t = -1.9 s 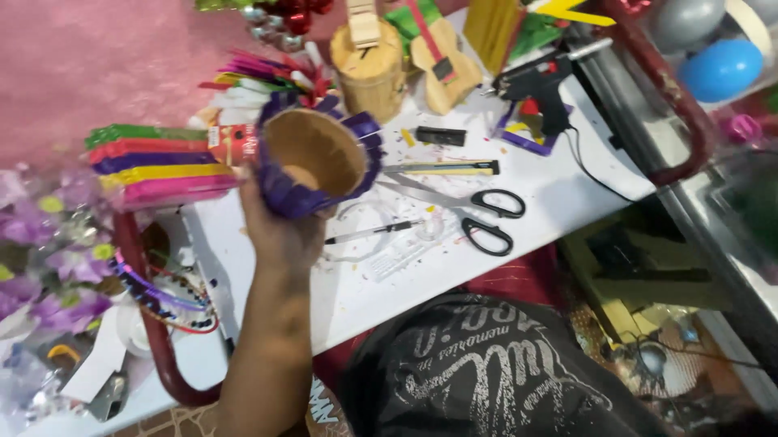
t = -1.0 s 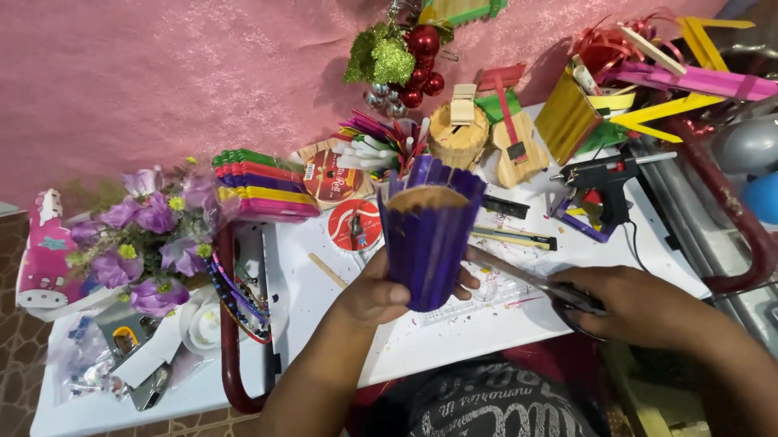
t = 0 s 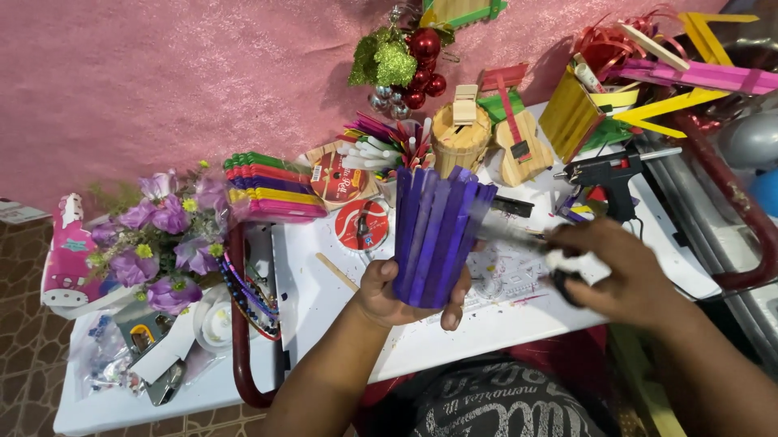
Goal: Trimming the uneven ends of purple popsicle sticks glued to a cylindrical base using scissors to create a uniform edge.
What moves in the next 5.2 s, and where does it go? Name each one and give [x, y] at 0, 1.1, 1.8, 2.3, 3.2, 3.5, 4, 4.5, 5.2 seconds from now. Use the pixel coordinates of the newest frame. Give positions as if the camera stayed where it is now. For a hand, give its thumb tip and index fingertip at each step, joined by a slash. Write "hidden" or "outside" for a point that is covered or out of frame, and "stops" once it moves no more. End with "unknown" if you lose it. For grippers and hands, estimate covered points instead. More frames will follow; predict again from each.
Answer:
purple popsicle-stick cup: [438, 239] [427, 217] [450, 213] [467, 234] [456, 212] [448, 211] [434, 223] [435, 225] [446, 219]
black-handled scissors: [539, 246] [556, 250] [573, 262] [543, 262] [534, 223] [505, 207] [496, 205] stops
left hand: [394, 269]/[477, 248] [456, 264]/[419, 203] [453, 258]/[429, 198] [472, 276]/[446, 201] [454, 228]/[423, 188] [431, 218]/[410, 179] [428, 227]/[405, 188] [428, 225]/[402, 189] [444, 228]/[403, 181]
right hand: [561, 279]/[550, 240] [550, 293]/[557, 248] [564, 306]/[562, 243] [555, 312]/[549, 248] [531, 272]/[528, 213] [511, 262]/[504, 208] [515, 263]/[503, 220] [521, 266]/[507, 223] [499, 262]/[498, 216]

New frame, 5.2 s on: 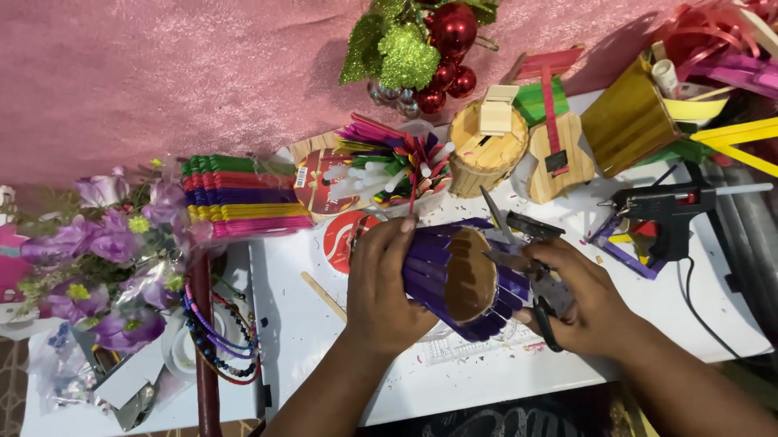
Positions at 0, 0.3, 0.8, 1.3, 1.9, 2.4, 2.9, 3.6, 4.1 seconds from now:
purple popsicle-stick cup: [462, 277] [465, 278] [464, 275] [465, 287] [475, 289] [470, 294] [467, 300] [455, 309] [451, 317]
black-handled scissors: [523, 263] [525, 268] [542, 262] [527, 265] [525, 267] [529, 266] [528, 269] [524, 280] [527, 284]
left hand: [458, 283]/[408, 225] [463, 274]/[430, 223] [463, 318]/[438, 229] [459, 319]/[448, 236] [470, 325]/[459, 243] [462, 341]/[458, 248] [447, 346]/[465, 254] [446, 355]/[457, 261] [432, 376]/[455, 277]
right hand: [518, 312]/[523, 254] [520, 311]/[523, 256] [544, 319]/[528, 263] [532, 318]/[522, 254] [552, 301]/[526, 256] [532, 316]/[534, 259] [536, 328]/[524, 260] [533, 327]/[521, 270] [544, 316]/[533, 275]

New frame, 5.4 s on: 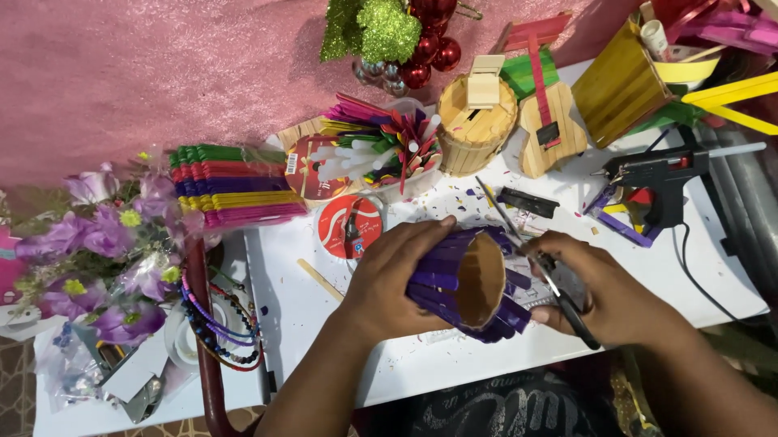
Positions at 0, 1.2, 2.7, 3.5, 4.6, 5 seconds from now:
purple popsicle-stick cup: [466, 282] [468, 315] [475, 303] [464, 263] [463, 287] [462, 294]
black-handled scissors: [535, 259] [533, 277] [533, 270] [534, 250] [540, 261] [532, 270]
left hand: [468, 319]/[447, 228] [441, 372]/[481, 299] [459, 348]/[474, 262] [462, 343]/[448, 212] [458, 348]/[449, 238] [457, 365]/[470, 249]
right hand: [534, 313]/[526, 252] [572, 296]/[539, 270] [545, 303]/[532, 265] [541, 292]/[541, 247] [546, 319]/[535, 259] [545, 330]/[530, 265]

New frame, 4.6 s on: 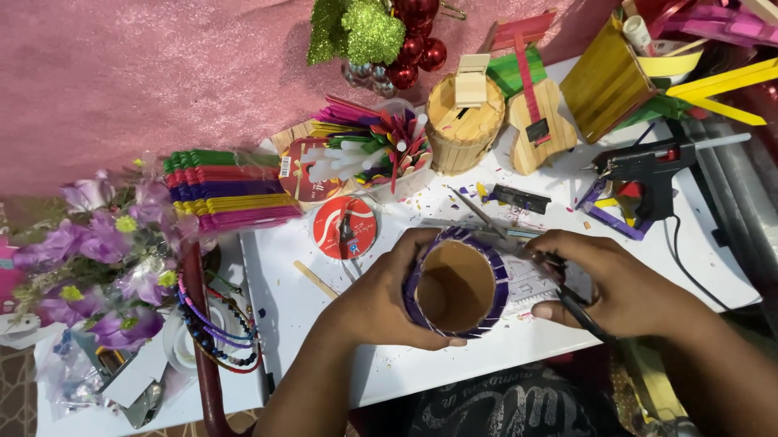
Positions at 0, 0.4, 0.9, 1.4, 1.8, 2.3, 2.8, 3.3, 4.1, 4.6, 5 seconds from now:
purple popsicle-stick cup: [455, 283] [454, 290] [456, 297] [458, 299] [459, 306] [457, 309] [453, 290] [448, 288] [445, 288] [457, 281] [462, 278]
black-handled scissors: [532, 255] [524, 264] [524, 267] [526, 268] [530, 269] [528, 271] [529, 258] [528, 265] [525, 268] [532, 264] [531, 259]
left hand: [451, 344]/[441, 235] [450, 360]/[460, 245] [452, 350]/[469, 263] [450, 349]/[469, 264] [448, 365]/[473, 281] [430, 368]/[474, 287] [438, 334]/[464, 262] [426, 327]/[458, 265] [417, 324]/[455, 262] [459, 335]/[455, 240] [463, 321]/[452, 235]
right hand: [539, 313]/[527, 254] [539, 324]/[522, 259] [542, 327]/[523, 264] [539, 310]/[523, 265] [538, 299]/[531, 267] [536, 299]/[528, 266] [541, 308]/[527, 255] [536, 297]/[531, 260] [531, 298]/[529, 267] [542, 319]/[531, 261] [539, 310]/[534, 252]

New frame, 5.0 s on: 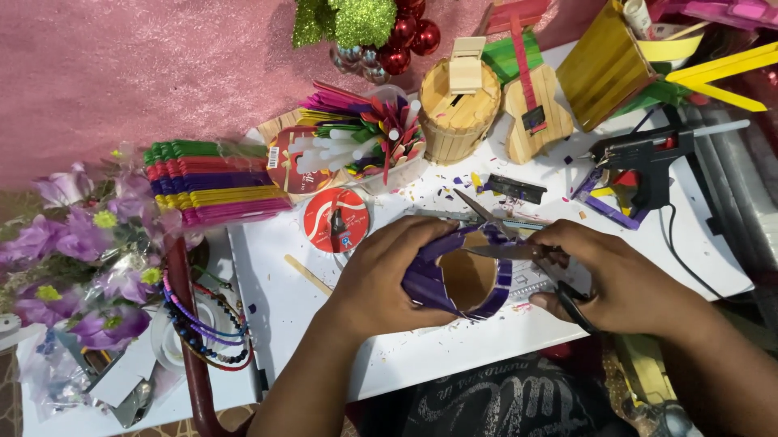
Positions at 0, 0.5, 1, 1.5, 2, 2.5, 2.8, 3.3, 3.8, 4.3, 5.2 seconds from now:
purple popsicle-stick cup: [458, 272] [463, 274] [468, 287] [473, 292] [473, 292] [475, 302] [479, 306] [479, 307] [462, 286] [471, 278] [481, 302]
black-handled scissors: [528, 251] [530, 253] [534, 264] [534, 266] [530, 266] [525, 273] [525, 274] [535, 280] [540, 259] [532, 259] [531, 270]
left hand: [460, 315]/[448, 227] [473, 300]/[447, 228] [464, 333]/[465, 238] [470, 350]/[471, 249] [467, 353]/[481, 257] [463, 358]/[488, 278] [461, 361]/[490, 283] [452, 360]/[494, 291] [435, 334]/[456, 242] [460, 349]/[461, 238] [474, 361]/[487, 270]
right hand: [536, 302]/[531, 244] [536, 294]/[535, 246] [538, 299]/[529, 257] [542, 305]/[531, 263] [541, 306]/[531, 264] [535, 314]/[523, 277] [537, 318]/[522, 276] [536, 307]/[530, 282] [551, 311]/[530, 267] [541, 310]/[527, 262] [541, 306]/[530, 269]

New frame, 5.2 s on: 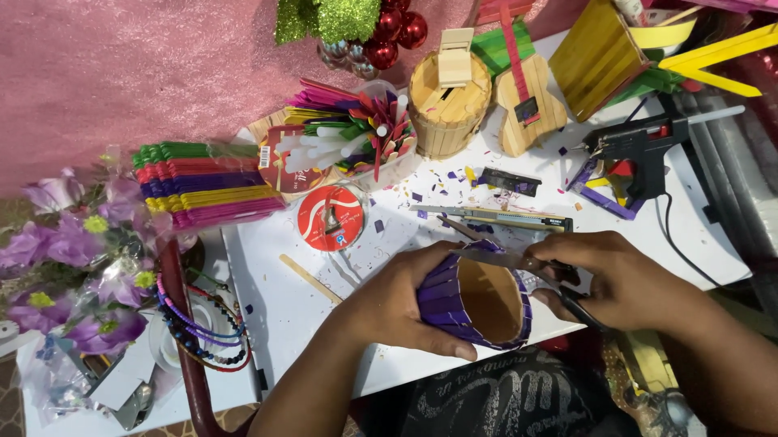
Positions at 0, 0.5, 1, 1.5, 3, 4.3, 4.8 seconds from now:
purple popsicle-stick cup: [474, 297] [472, 304] [468, 300] [452, 267] [455, 299] [451, 266] [457, 289]
black-handled scissors: [525, 263] [524, 266] [528, 266] [525, 248] [529, 263] [520, 244] [521, 257]
left hand: [468, 356]/[480, 264] [455, 370]/[483, 266] [443, 357]/[483, 271] [435, 339]/[446, 221] [426, 346]/[474, 269] [457, 319]/[450, 233] [453, 345]/[467, 258]
right hand: [536, 299]/[525, 262] [536, 303]/[522, 265] [536, 298]/[528, 265] [531, 284]/[528, 252] [544, 289]/[531, 262] [529, 282]/[522, 242] [531, 285]/[522, 255]

